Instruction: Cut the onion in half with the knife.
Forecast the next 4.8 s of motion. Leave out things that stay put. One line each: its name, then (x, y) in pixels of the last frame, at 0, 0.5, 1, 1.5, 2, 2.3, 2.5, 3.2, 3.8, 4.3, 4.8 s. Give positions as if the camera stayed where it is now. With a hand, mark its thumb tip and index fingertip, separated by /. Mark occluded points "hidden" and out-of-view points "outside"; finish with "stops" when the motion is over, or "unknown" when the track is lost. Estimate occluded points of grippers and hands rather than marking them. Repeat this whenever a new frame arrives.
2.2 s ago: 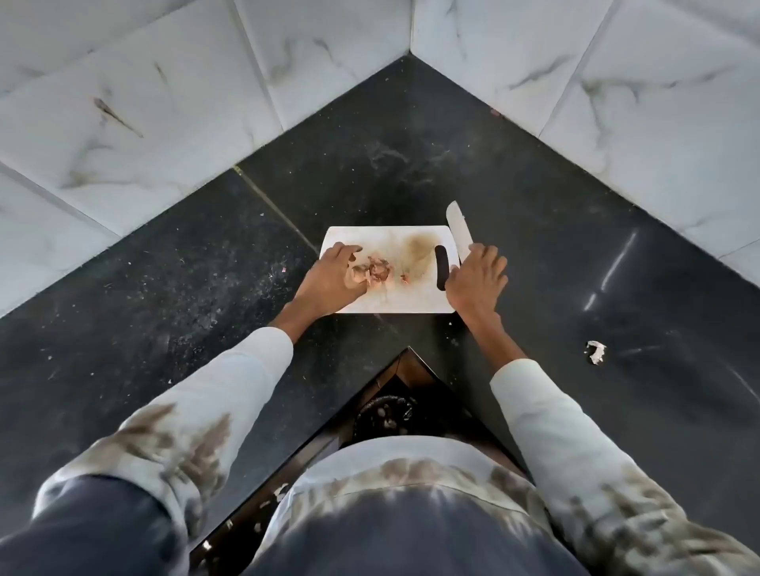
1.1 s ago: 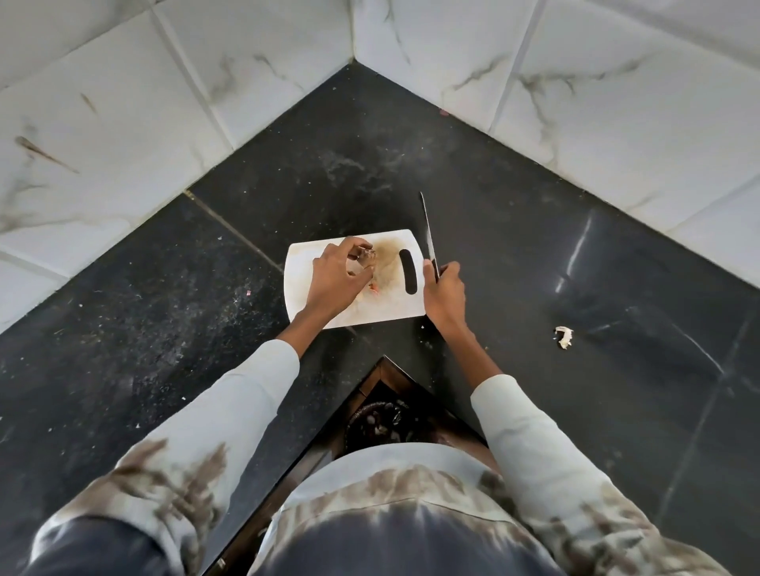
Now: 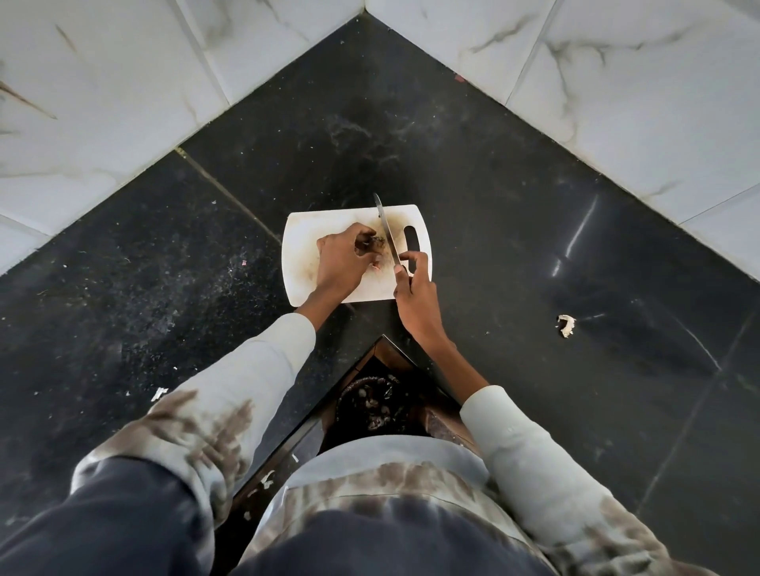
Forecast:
kitchen knife with black handle: (394, 252) (392, 254) (390, 252) (387, 242) (389, 251) (390, 261) (394, 270) (408, 255) (403, 249) (393, 251) (387, 251)
left hand: (374, 249)/(371, 235) (376, 249)/(375, 240) (374, 250)/(375, 239) (373, 248)/(378, 247) (361, 248)/(373, 249) (362, 251)/(373, 252) (369, 252)/(373, 249) (374, 233)/(363, 231) (374, 249)/(382, 231) (377, 247)/(377, 236) (374, 243)/(371, 236)
right hand: (398, 269)/(402, 256) (397, 272)/(401, 259) (397, 271)/(401, 265) (394, 263)/(397, 253) (393, 272)/(398, 262) (394, 284)/(400, 270) (398, 292)/(402, 281) (413, 267)/(415, 260) (408, 261)/(409, 255) (399, 267)/(402, 257) (394, 271)/(398, 258)

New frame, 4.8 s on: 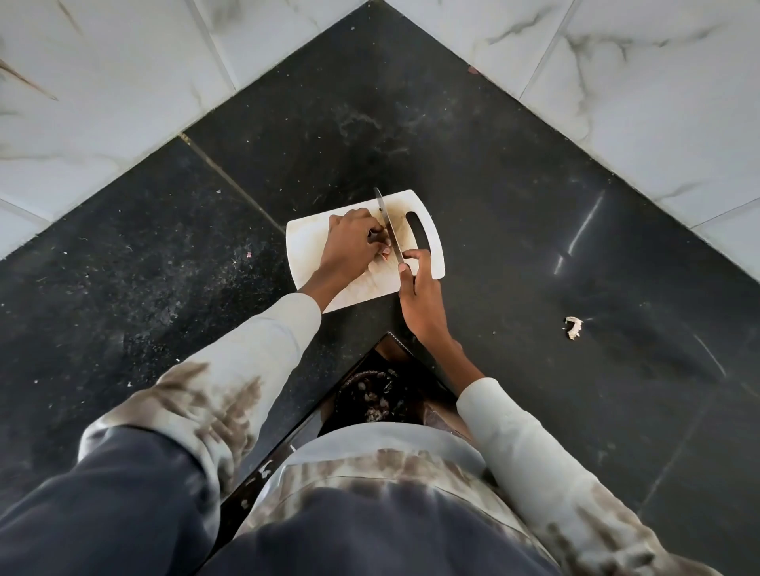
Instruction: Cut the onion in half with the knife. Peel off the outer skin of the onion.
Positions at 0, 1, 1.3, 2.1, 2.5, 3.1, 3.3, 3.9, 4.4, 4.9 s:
kitchen knife with black handle: (397, 247) (401, 242) (398, 235) (395, 238) (402, 252) (448, 231) stops
small pale onion: (379, 236) (390, 235) (389, 234) (388, 237) (388, 236) (385, 230) (385, 227) (375, 223) (362, 220) (335, 231)
left hand: (382, 238)/(379, 231) (384, 233)/(384, 225) (386, 238)/(387, 225) (383, 246)/(383, 240) (381, 242)/(382, 235) (378, 242)/(379, 226) (378, 240)/(379, 222) (365, 232)/(374, 211) (357, 228)/(358, 210) (329, 244)/(331, 226)
right hand: (402, 268)/(407, 255) (405, 263)/(409, 253) (404, 257)/(408, 248) (401, 259)/(406, 243) (407, 271)/(409, 265) (443, 248)/(461, 236) (441, 246)/(453, 236) (383, 230)/(389, 213) (378, 227)/(383, 216) (376, 228)/(379, 220)

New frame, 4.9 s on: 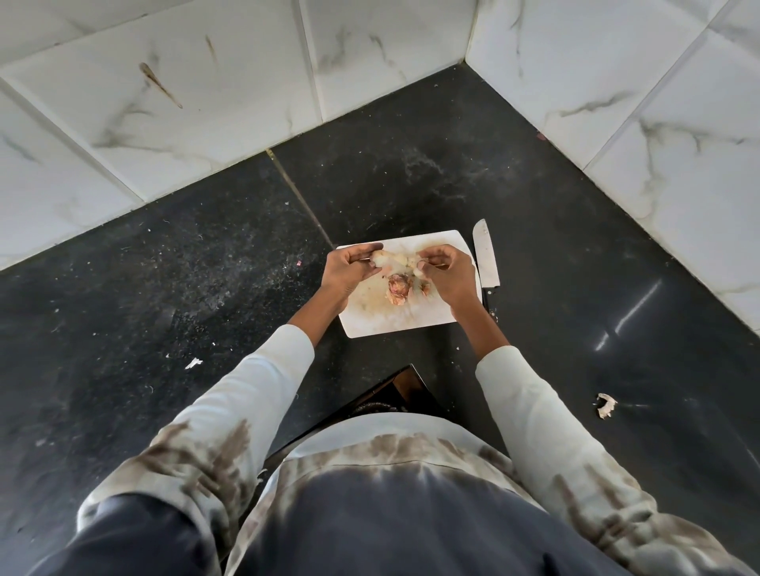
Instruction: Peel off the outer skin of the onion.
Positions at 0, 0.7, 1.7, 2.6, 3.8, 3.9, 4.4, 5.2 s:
kitchen knife with black handle: (489, 280) (489, 280) (491, 283) (454, 269) (419, 288) (415, 287) (410, 290) (419, 291)
small pale onion: (381, 258) (361, 262) stops
pale onion skin: (412, 261) (428, 264) stops
left hand: (374, 268)/(379, 252) (362, 268)/(367, 254) (401, 298)/(400, 273) (410, 292)/(406, 276) (390, 293)/(390, 274) (391, 293)/(390, 275) (389, 295)/(388, 278) (405, 300)/(394, 273)
right hand: (421, 262)/(425, 255) (434, 257)/(436, 249) (479, 305)/(504, 302) (458, 288)/(461, 293) (423, 306)/(428, 296) (421, 306)/(427, 294) (416, 310)/(421, 301) (425, 310)/(428, 304)

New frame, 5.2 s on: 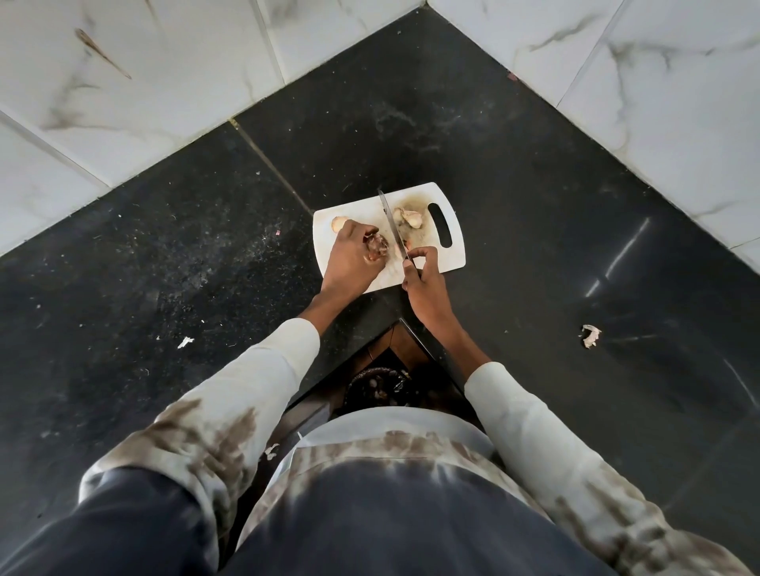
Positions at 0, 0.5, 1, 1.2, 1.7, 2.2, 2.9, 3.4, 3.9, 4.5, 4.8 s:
kitchen knife with black handle: (400, 245) (393, 248) (390, 243) (390, 242) (388, 236) (387, 235) (396, 255) (397, 252) (392, 250) (403, 246) (398, 240)
left hand: (387, 256)/(374, 230) (371, 251)/(370, 233) (370, 248)/(372, 238) (369, 247)/(371, 236) (366, 251)/(371, 238) (367, 249)/(373, 240) (361, 252)/(369, 234) (367, 259)/(372, 233) (372, 254)/(371, 235) stops
right hand: (408, 262)/(410, 256) (400, 265)/(402, 258) (400, 262)/(403, 257) (402, 263)/(404, 257) (397, 258)/(399, 248) (394, 253)/(400, 235) (404, 275)/(407, 269) (407, 266)/(408, 263) (401, 269)/(404, 263) (410, 267)/(414, 262) (408, 263)/(412, 257)

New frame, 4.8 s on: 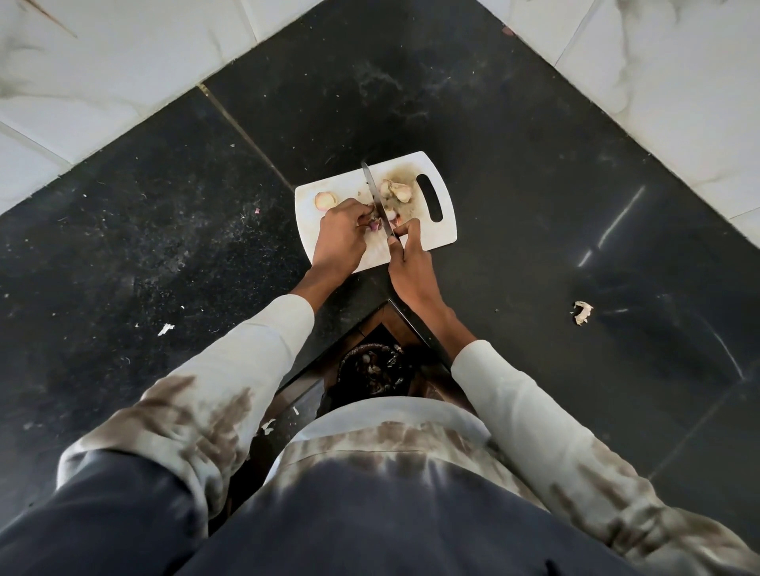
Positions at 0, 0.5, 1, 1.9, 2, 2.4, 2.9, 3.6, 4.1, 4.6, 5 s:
kitchen knife with black handle: (384, 217) (386, 221) (382, 226) (413, 224) (414, 227) (404, 227) (387, 230) (386, 228) (380, 216) (387, 229) (387, 231)
left hand: (357, 229)/(369, 215) (355, 230)/(367, 211) (348, 236)/(366, 218) (373, 204)/(350, 207) (373, 203)/(356, 197) (376, 235)/(376, 209) (367, 229)/(364, 213) (360, 234)/(365, 224) (357, 235)/(363, 223) stops
right hand: (395, 242)/(399, 235) (395, 240)/(398, 235) (387, 252)/(395, 230) (419, 240)/(422, 240) (420, 241)/(423, 240) (412, 243)/(414, 243) (397, 248)/(400, 243) (397, 250)/(402, 245) (392, 240)/(397, 230) (399, 251)/(402, 245) (395, 250)/(399, 253)

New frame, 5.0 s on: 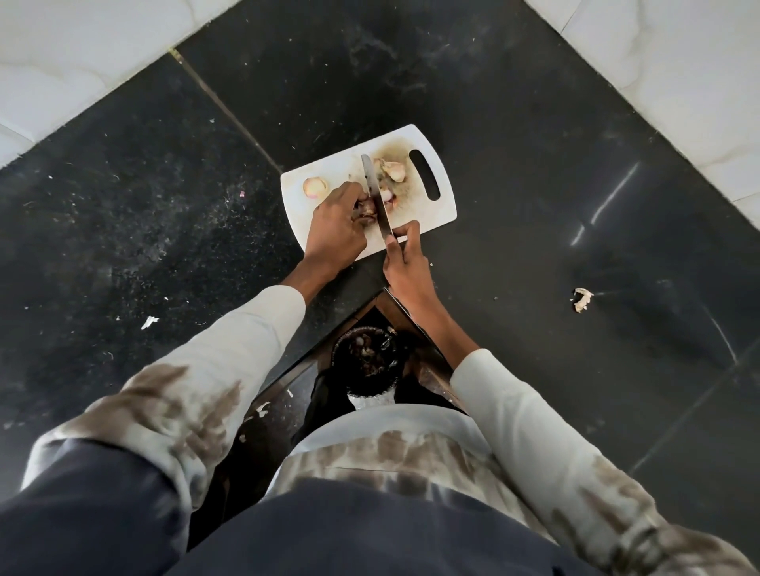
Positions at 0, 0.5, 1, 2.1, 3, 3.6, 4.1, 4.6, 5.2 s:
kitchen knife with black handle: (382, 217) (379, 224) (388, 217) (467, 188) stops
small red onion: (365, 210) (364, 211) (363, 208) (365, 195) (357, 208) (353, 204) (354, 197) stops
left hand: (348, 225)/(357, 210) (348, 226)/(359, 207) (352, 225)/(358, 206) (371, 210)/(360, 166) (364, 219)/(345, 202) (356, 201)/(344, 202) (349, 195)/(340, 196) (349, 194)/(349, 188) (352, 202)/(350, 194)
right hand: (390, 237)/(394, 240) (389, 251)/(392, 244) (398, 239)/(401, 239) (381, 189)/(383, 177) (365, 216)/(374, 209) (364, 210)/(371, 198) (373, 203)/(376, 192) (366, 189)/(373, 187) (364, 195)/(374, 189)

